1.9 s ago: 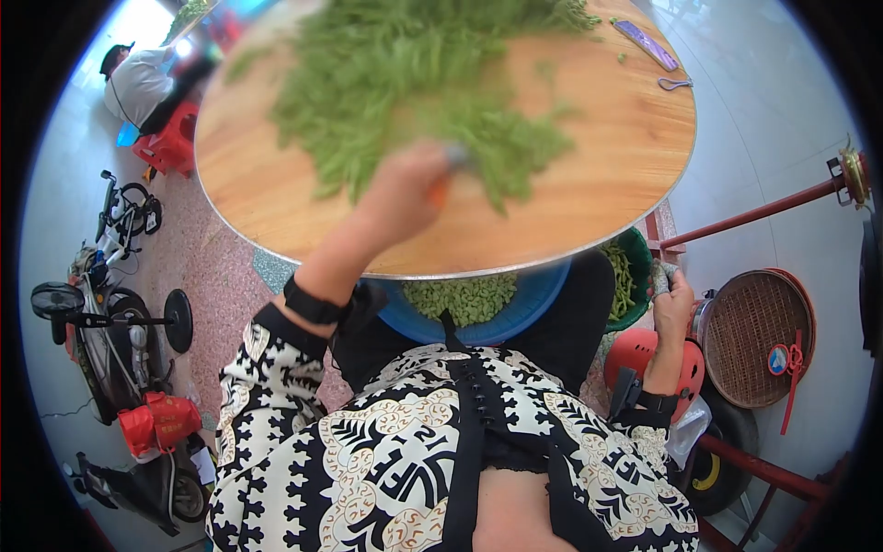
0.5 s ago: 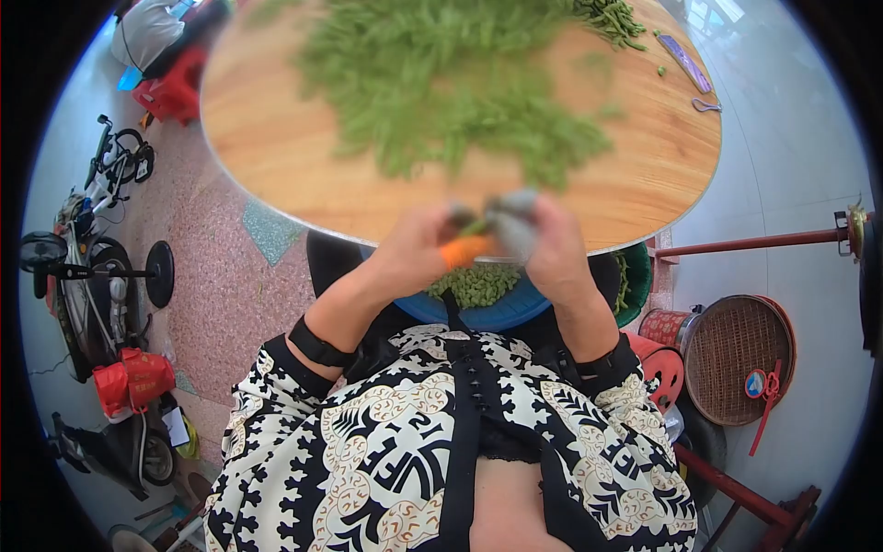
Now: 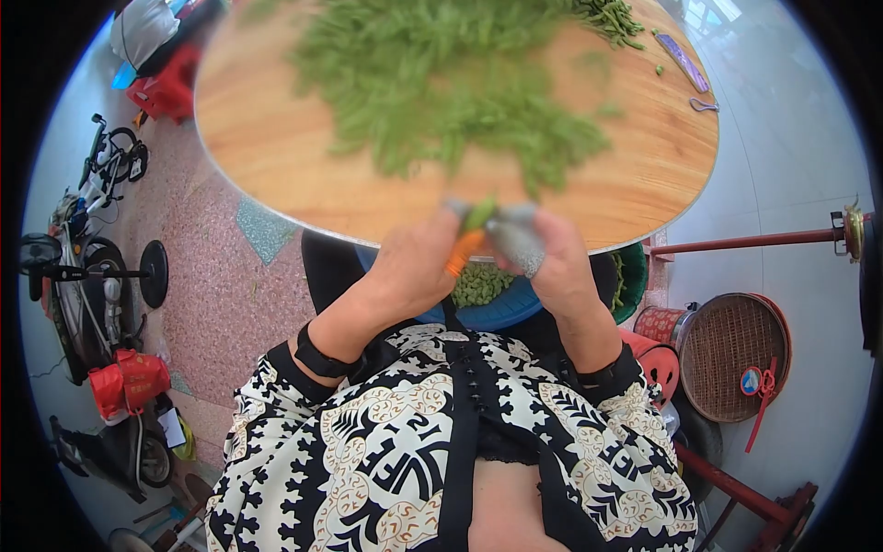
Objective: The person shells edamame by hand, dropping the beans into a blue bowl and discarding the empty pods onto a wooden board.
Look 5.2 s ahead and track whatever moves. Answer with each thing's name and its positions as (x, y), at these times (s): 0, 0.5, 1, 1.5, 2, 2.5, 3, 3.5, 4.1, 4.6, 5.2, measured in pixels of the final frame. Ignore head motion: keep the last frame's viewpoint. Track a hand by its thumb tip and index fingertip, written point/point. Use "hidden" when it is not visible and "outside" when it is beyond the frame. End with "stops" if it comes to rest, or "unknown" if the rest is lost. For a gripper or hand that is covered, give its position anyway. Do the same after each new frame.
green edamame pod: (479, 215) (480, 218) (485, 222) (492, 229) (488, 216) (500, 211) (496, 222) hidden hidden hidden hidden
left hand: (472, 236)/(466, 218) (467, 241)/(455, 232) (489, 244)/(484, 224) (483, 219)/(497, 238) (487, 207)/(489, 211) (500, 214)/(496, 217) (492, 219)/(504, 214) (456, 174)/(466, 164) (445, 138)/(440, 127) (490, 179)/(487, 177) (495, 218)/(481, 196)
right hand: (498, 238)/(490, 223) (488, 235)/(481, 225) (502, 235)/(494, 225) (517, 244)/(507, 230) (501, 250)/(499, 234) (515, 234)/(514, 221) (515, 244)/(513, 231) (648, 304)/(649, 294) (539, 219)/(539, 202) (514, 215)/(504, 206) (505, 216)/(500, 209)

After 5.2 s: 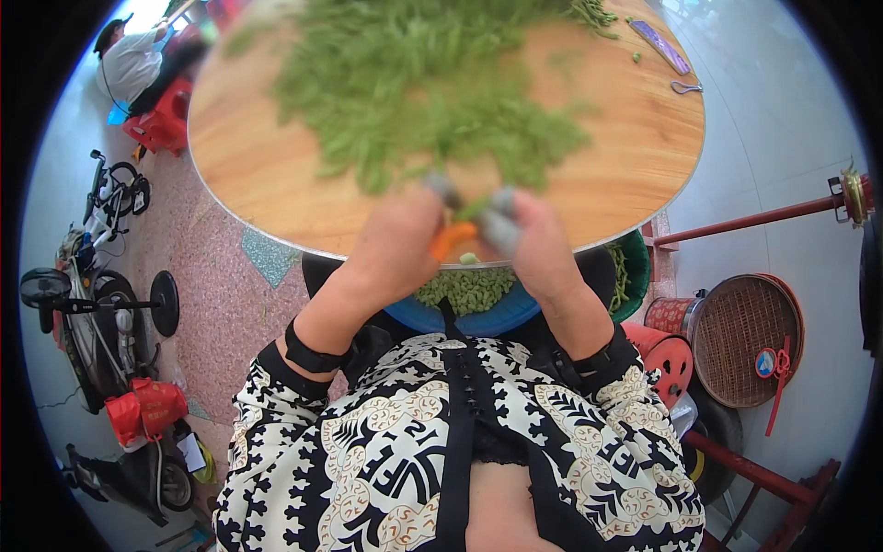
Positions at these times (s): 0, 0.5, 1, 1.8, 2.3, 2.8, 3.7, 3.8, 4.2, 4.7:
green edamame pod: (469, 211) (479, 223) (481, 238) hidden hidden hidden hidden hidden hidden hidden
green edamame pod: hidden hidden hidden hidden (443, 203) (481, 216) (498, 255) (496, 256) (497, 287) (476, 292)
left hand: (467, 225)/(452, 204) (465, 236)/(468, 220) (474, 245)/(471, 246) (431, 229)/(458, 219) (440, 184)/(438, 182) (469, 221)/(464, 208) (483, 271)/(489, 251) (482, 274)/(482, 264) (497, 309)/(489, 296) (476, 303)/(474, 302)
right hand: (477, 222)/(472, 215) (484, 238)/(482, 227) (488, 257)/(484, 250) (634, 285)/(635, 277) (485, 266)/(478, 253) (491, 234)/(481, 223) (505, 273)/(499, 264) (509, 272)/(503, 263) (503, 302)/(499, 290) (493, 310)/(491, 297)

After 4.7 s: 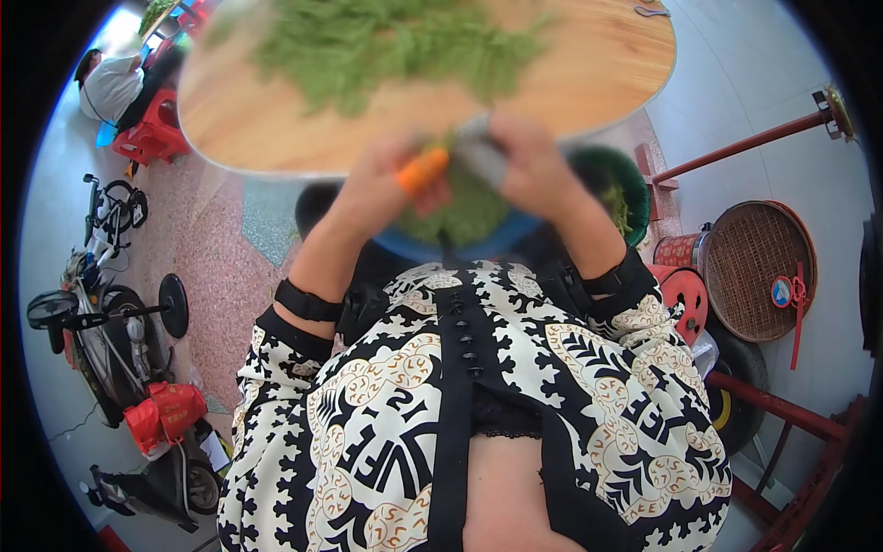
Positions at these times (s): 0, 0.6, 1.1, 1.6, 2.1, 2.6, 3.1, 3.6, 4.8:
green edamame pod: (444, 142) (553, 178) hidden hidden hidden hidden hidden hidden hidden
left hand: (446, 152)/(447, 161) (428, 207)/(430, 199) (449, 221)/(445, 208) (430, 206)/(430, 196) (447, 216)/(439, 196) (433, 202)/(426, 192) (370, 97)/(365, 75) (464, 105)/(465, 101) (450, 118)/(440, 108)
right hand: (464, 156)/(460, 143) (567, 180)/(564, 167) (503, 180)/(498, 171) (483, 168)/(471, 150) (522, 195)/(517, 186) (499, 101)/(494, 89) (526, 101)/(510, 90) (484, 93)/(473, 69) (468, 107)/(464, 101)

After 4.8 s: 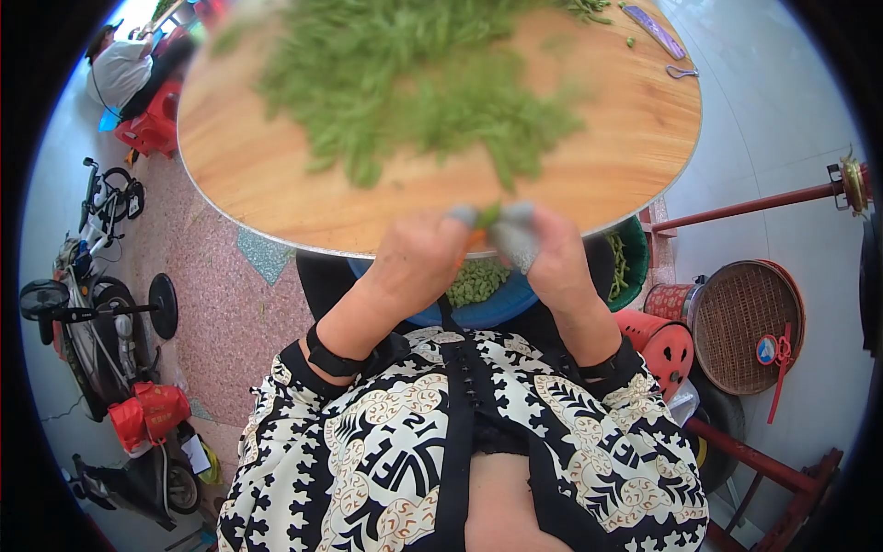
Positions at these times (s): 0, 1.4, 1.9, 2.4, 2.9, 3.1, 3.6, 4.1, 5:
green edamame pod: (487, 217) (487, 277) hidden hidden hidden hidden hidden hidden hidden
left hand: (473, 234)/(464, 222) (485, 288)/(480, 282) (461, 305)/(458, 292) (504, 177)/(502, 168) (473, 187)/(465, 172) (465, 180)/(460, 165) (467, 202)/(462, 189) (485, 195)/(474, 191) (448, 161)/(453, 178)
right hand: (496, 234)/(492, 222) (503, 291)/(498, 281) (636, 275)/(641, 264) (550, 223)/(545, 208) (500, 179)/(491, 170) (499, 175)/(487, 170) (490, 191)/(485, 187) (491, 189)/(488, 182) (485, 176)/(480, 172)

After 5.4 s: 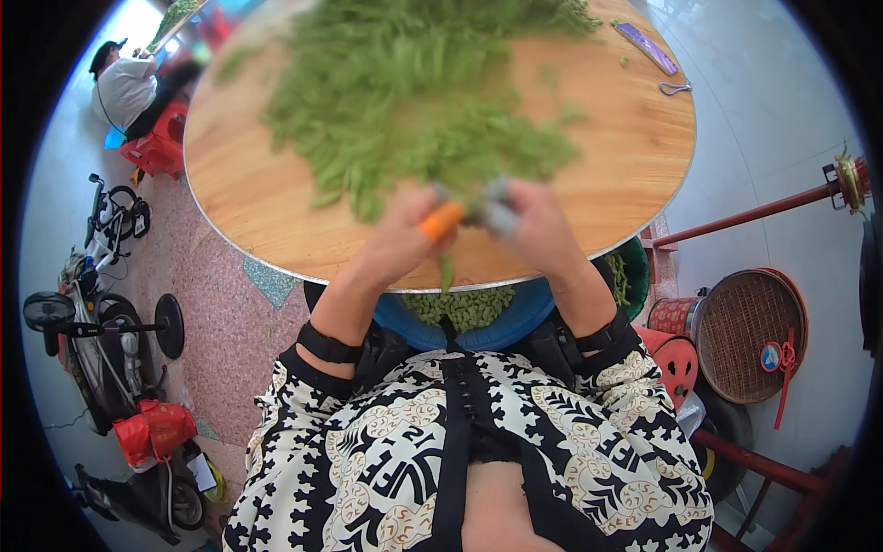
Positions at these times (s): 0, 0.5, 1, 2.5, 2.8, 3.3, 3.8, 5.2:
green edamame pod: (447, 272) (447, 272) (458, 247) (477, 244) (479, 244) (478, 235) (465, 229) (471, 243)
left hand: (459, 205)/(461, 216) (434, 215)/(457, 211) (451, 255)/(446, 242) (473, 265)/(463, 248) (476, 267)/(466, 250) (453, 232)/(465, 252) (467, 253)/(451, 242) (465, 273)/(452, 259)
right hand: (479, 209)/(476, 213) (499, 213)/(494, 209) (639, 281)/(637, 269) (498, 254)/(490, 248) (495, 248)/(488, 245) (496, 243)/(491, 237) (488, 241)/(480, 236) (496, 244)/(488, 248)

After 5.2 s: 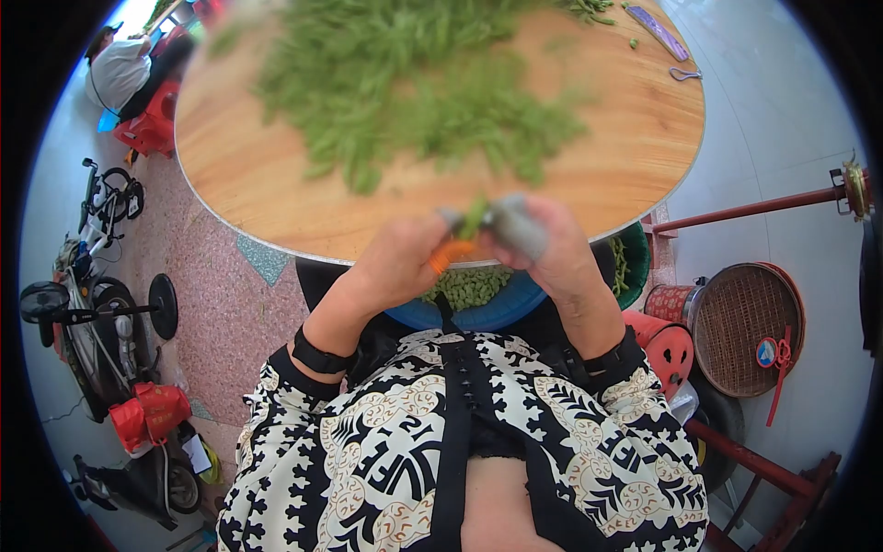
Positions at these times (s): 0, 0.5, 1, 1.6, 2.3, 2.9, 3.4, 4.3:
green edamame pod: (473, 218) (472, 221) (477, 224) (479, 215) (476, 209) (474, 209) (469, 210) (634, 226)
left hand: (466, 251)/(451, 235) (467, 255)/(446, 242) (470, 258)/(447, 245) (468, 243)/(463, 237) (465, 231)/(454, 221) (470, 230)/(464, 220) (462, 228)/(460, 227) (455, 167)/(439, 164)
right hand: (500, 221)/(491, 225) (492, 231)/(486, 237) (489, 235)/(483, 236) (487, 231)/(479, 223) (492, 227)/(486, 231) (477, 225)/(471, 218) (474, 230)/(466, 221) (636, 238)/(635, 229)

